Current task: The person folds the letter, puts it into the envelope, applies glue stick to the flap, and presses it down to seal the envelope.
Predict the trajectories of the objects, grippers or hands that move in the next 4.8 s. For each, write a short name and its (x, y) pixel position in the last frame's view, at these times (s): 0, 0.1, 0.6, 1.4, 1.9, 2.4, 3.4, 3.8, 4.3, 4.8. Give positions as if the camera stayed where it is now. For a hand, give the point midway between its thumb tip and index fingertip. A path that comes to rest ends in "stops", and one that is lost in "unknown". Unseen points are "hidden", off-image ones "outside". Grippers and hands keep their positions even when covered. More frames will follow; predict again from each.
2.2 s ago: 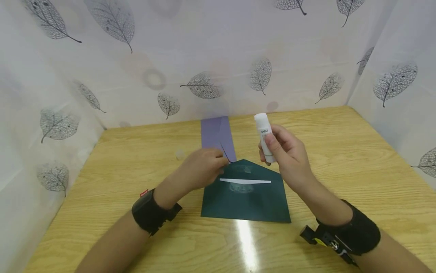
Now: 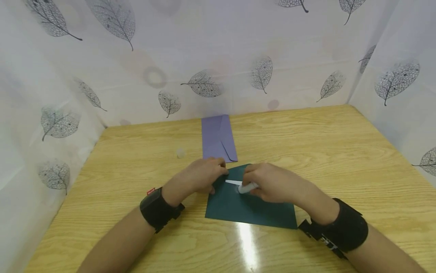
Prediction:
white glue stick: (251, 187) (253, 187) (263, 187) (245, 186) (261, 187) (259, 188) (262, 188) (262, 190) (249, 186) (251, 184)
right hand: (247, 191) (251, 192) (262, 189) (243, 192) (260, 191) (259, 191) (262, 191) (260, 194) (248, 191) (249, 188)

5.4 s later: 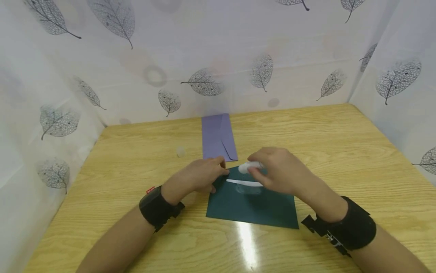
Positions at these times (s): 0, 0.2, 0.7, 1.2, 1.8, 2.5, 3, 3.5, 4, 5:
white glue stick: (253, 166) (254, 160) (254, 151) (253, 149) (251, 157) (253, 171) (254, 156) (255, 161) (258, 155) (262, 157)
left hand: (222, 183) (222, 181) (233, 178) (248, 183) (248, 183) (247, 201) (250, 176) (248, 190) (251, 177) (250, 180)
right hand: (249, 167) (250, 160) (256, 153) (249, 142) (246, 153) (251, 166) (252, 153) (254, 159) (256, 154) (259, 155)

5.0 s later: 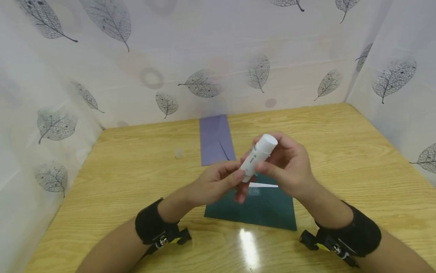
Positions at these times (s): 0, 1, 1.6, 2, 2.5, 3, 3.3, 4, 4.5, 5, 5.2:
translucent glue stick cap: (178, 154) (178, 154) hidden hidden hidden hidden hidden (218, 144) (223, 151) (229, 159) (229, 160)
left hand: (247, 181) (248, 185) (220, 149) (194, 152) (183, 156) (187, 144) (187, 133) (216, 140) (225, 149) (233, 160) (234, 162)
right hand: (255, 156) (252, 157) (249, 157) (250, 156) (248, 156) (247, 155) (247, 155) (246, 155) (244, 157) (242, 162) (242, 164)

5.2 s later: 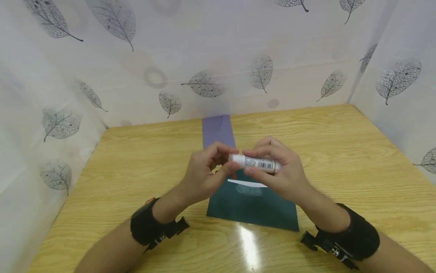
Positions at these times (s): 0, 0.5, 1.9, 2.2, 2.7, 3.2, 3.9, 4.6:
dark green envelope: (253, 199) (253, 199) (253, 199) (252, 198) (252, 200) (247, 199) (246, 211) (240, 213)
white glue stick: (257, 163) (255, 166) (181, 140) (180, 143) stops
translucent glue stick cap: (233, 159) (231, 163) (178, 132) (177, 134) stops
left hand: (238, 162) (241, 167) (178, 135) (175, 137) (183, 126) (228, 160) (221, 186) (218, 192)
right hand: (245, 163) (244, 167) (257, 173) (256, 174) (255, 175) (252, 175) (246, 184) (249, 203)

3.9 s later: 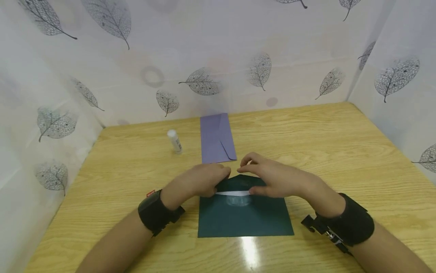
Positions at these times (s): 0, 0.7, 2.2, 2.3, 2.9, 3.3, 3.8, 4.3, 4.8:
dark green envelope: (245, 211) (238, 213) (239, 218) (239, 218) (238, 217) (238, 217) (237, 214) (252, 219) (278, 206)
left hand: (219, 185) (216, 191) (229, 203) (229, 203) (226, 199) (221, 198) (215, 169) (211, 164) (211, 166)
right hand: (244, 183) (248, 203) (246, 208) (245, 207) (248, 207) (248, 206) (240, 199) (250, 208) (268, 192)

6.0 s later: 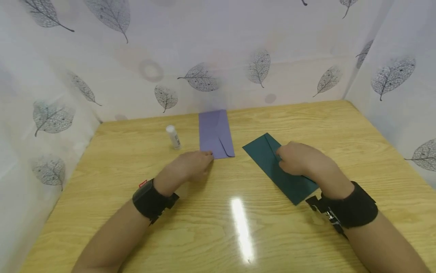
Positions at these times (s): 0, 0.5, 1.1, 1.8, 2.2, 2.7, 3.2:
dark green envelope: (279, 167) (266, 150) (262, 145) (261, 139) (260, 134) stops
right hand: (279, 164) (271, 168) (273, 163) (276, 164) (272, 162) (270, 165) unknown

